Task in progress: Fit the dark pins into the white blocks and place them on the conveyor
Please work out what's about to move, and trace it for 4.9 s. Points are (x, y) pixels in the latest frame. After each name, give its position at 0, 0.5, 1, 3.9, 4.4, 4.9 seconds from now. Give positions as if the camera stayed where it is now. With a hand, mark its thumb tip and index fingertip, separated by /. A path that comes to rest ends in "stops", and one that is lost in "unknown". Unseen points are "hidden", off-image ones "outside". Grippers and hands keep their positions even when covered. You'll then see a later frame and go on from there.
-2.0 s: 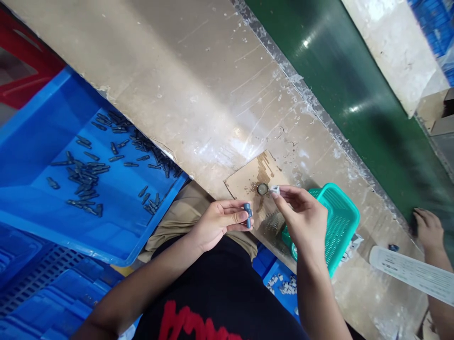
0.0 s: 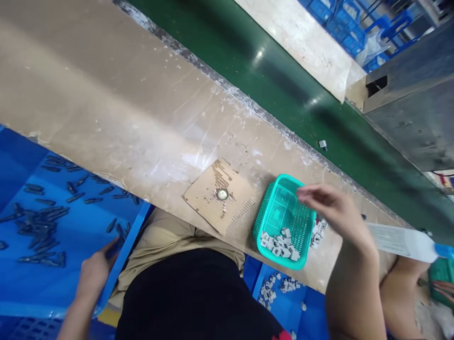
dark pin: hidden hidden (125, 226) (343, 173) stops
small white block: hidden hidden (267, 214) (340, 171) stops
dark pin: hidden hidden hidden hidden (111, 218) (128, 219)
left hand: (126, 247)/(122, 245) (129, 242)/(126, 241) (129, 228)/(129, 221) unknown
right hand: (300, 198)/(298, 191) (264, 230)/(262, 228) (269, 215)/(265, 205) (281, 236)/(275, 226) (271, 224)/(266, 221) (267, 228)/(264, 223)

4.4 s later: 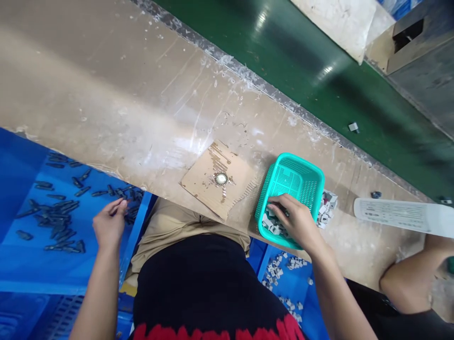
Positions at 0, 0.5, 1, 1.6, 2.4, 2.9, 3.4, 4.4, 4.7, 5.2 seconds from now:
dark pin: (115, 209) (128, 209) (136, 214) (139, 219) (141, 225) (298, 124) (330, 132) stops
small white block: hidden (270, 211) (266, 194) (181, 187) (131, 228) (304, 126) (330, 128) stops
dark pin: hidden hidden hidden hidden hidden hidden hidden (117, 206) (106, 218) (107, 232)
small white block: hidden hidden hidden hidden hidden hidden hidden (259, 193) (191, 187) (184, 190)
left hand: (127, 204)/(124, 199) (128, 207)/(123, 208) (144, 214)/(137, 210) (176, 215)/(180, 208) (210, 216)/(206, 208) (113, 195)/(104, 188) (142, 208)/(133, 203) (135, 201)/(128, 202) (119, 214)/(121, 212) (178, 221)/(171, 215)
right hand: (273, 206)/(268, 204) (269, 210)/(267, 206) (276, 198)/(275, 192) (220, 184)/(222, 177) (216, 214)/(231, 203) (307, 128)/(314, 127) (315, 149)/(311, 148) (271, 194)/(274, 184) (228, 186)/(220, 178) (224, 186)/(223, 177)

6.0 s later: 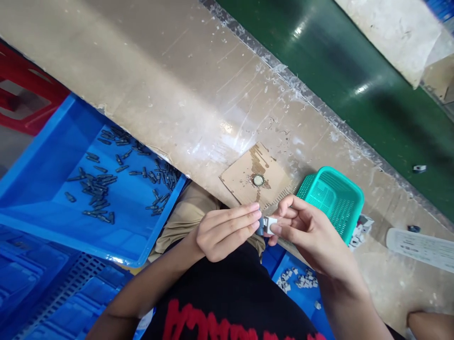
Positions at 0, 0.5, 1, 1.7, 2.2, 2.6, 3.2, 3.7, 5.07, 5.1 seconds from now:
dark pin: (260, 226) (275, 220) (377, 129) (422, 135) stops
small white block: (270, 226) (282, 221) (384, 134) (414, 135) stops
dark pin: hidden hidden hidden hidden (161, 183) (157, 183) (190, 193) (233, 187) (385, 124) (384, 124)
small white block: hidden hidden hidden hidden (349, 206) (335, 181) (249, 174) hidden (392, 120) (391, 120)
left hand: (252, 230)/(260, 225) (259, 230)/(263, 228) (190, 174)/(166, 156) (178, 185)/(174, 180) (169, 184)/(161, 183) (158, 181)/(151, 179) (195, 196)/(197, 188) (244, 214)/(257, 207) (158, 175)/(140, 164) (158, 175)/(138, 164)
right hand: (271, 229)/(280, 219) (273, 230)/(278, 214) (375, 134)/(392, 136) (314, 227)/(311, 214) (318, 213)/(309, 205) (309, 195)/(314, 183) (264, 184)/(261, 177) (276, 201)/(275, 181) (382, 121)/(398, 124) (385, 120)/(400, 124)

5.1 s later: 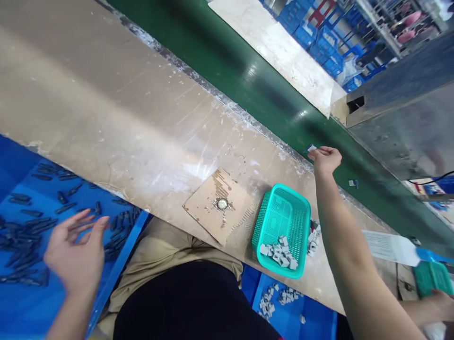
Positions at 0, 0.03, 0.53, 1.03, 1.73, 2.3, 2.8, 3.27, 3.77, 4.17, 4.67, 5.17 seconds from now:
dark pin: (309, 152) (308, 151) (347, 198) stops
small white block: (312, 149) (312, 149) (346, 194) stops
dark pin: hidden hidden hidden (124, 221) (121, 229) (157, 240) (131, 259) (140, 264) (167, 240) (315, 145) (316, 166) (316, 166)
small white block: hidden hidden hidden hidden hidden (201, 226) (187, 224) hidden (171, 242) (319, 149) (318, 164) (318, 164)
left hand: (112, 217)/(88, 207) (113, 216)/(87, 206) (139, 223)/(139, 218) (137, 218)/(130, 224) (131, 226)/(120, 230) (175, 228)/(182, 226) (191, 238)/(195, 233) (212, 237)/(211, 231) (220, 232)/(217, 222) (108, 212)/(93, 206) (139, 224)/(139, 221) (136, 233)/(129, 232)
right hand: (310, 147)/(320, 149) (312, 146)/(321, 149) (283, 240)/(282, 231) (268, 243)/(261, 239) (268, 234)/(268, 233) (234, 213)/(236, 202) (227, 211)/(233, 197) (227, 237)/(236, 222) (225, 226)/(232, 209) (316, 148)/(323, 146) (283, 229)/(280, 220) (274, 241)/(271, 236)

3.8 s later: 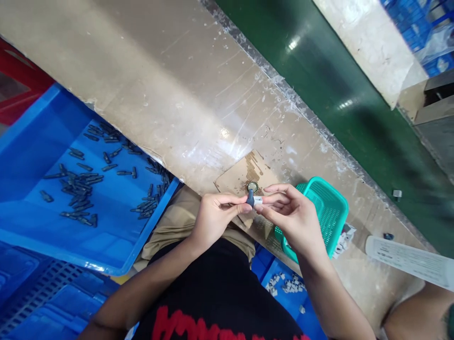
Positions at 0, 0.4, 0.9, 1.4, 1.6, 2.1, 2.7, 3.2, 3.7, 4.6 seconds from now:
dark pin: (250, 198) (384, 133) (402, 153) stops
small white block: (258, 201) (388, 138) (404, 151) stops
dark pin: hidden hidden hidden hidden (148, 193) (156, 192) (185, 206) (281, 231) (294, 245) (380, 148)
small white block: hidden hidden hidden hidden (348, 219) (253, 188) (264, 196) hidden hidden (387, 147)
left hand: (255, 210)/(252, 200) (149, 173)/(135, 165) (168, 190)/(167, 188) (165, 198)/(159, 196) (160, 192)/(153, 190) (153, 198)/(156, 187) (190, 202)/(198, 195) (253, 212)/(259, 217) (251, 230)/(268, 233) unknown
right hand: (262, 205)/(269, 190) (374, 140)/(385, 138) (314, 221)/(311, 212) (301, 231)/(298, 226) (304, 221)/(304, 214) (257, 190)/(252, 183) (269, 196)/(272, 190) (283, 223)/(278, 221) (270, 234)/(268, 234) (367, 146)/(370, 150)

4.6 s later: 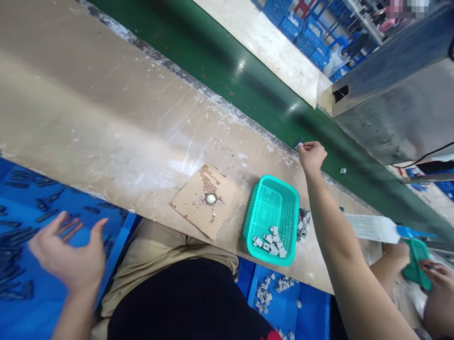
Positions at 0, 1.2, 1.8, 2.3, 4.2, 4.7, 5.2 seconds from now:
dark pin: (297, 146) (357, 186) stops
small white block: (300, 145) (360, 188) stops
dark pin: hidden (96, 237) (164, 235) (203, 223) (313, 158) stops
small white block: hidden (272, 219) (203, 206) (191, 228) (315, 156) stops
small white block: hidden hidden hidden hidden hidden (278, 213) (248, 201)
right hand: (298, 144)/(301, 147) (269, 220)/(270, 214) (216, 204)/(214, 197) (210, 226)/(212, 212) (267, 228)/(270, 223) (282, 211)/(271, 209) (249, 205)/(251, 191)

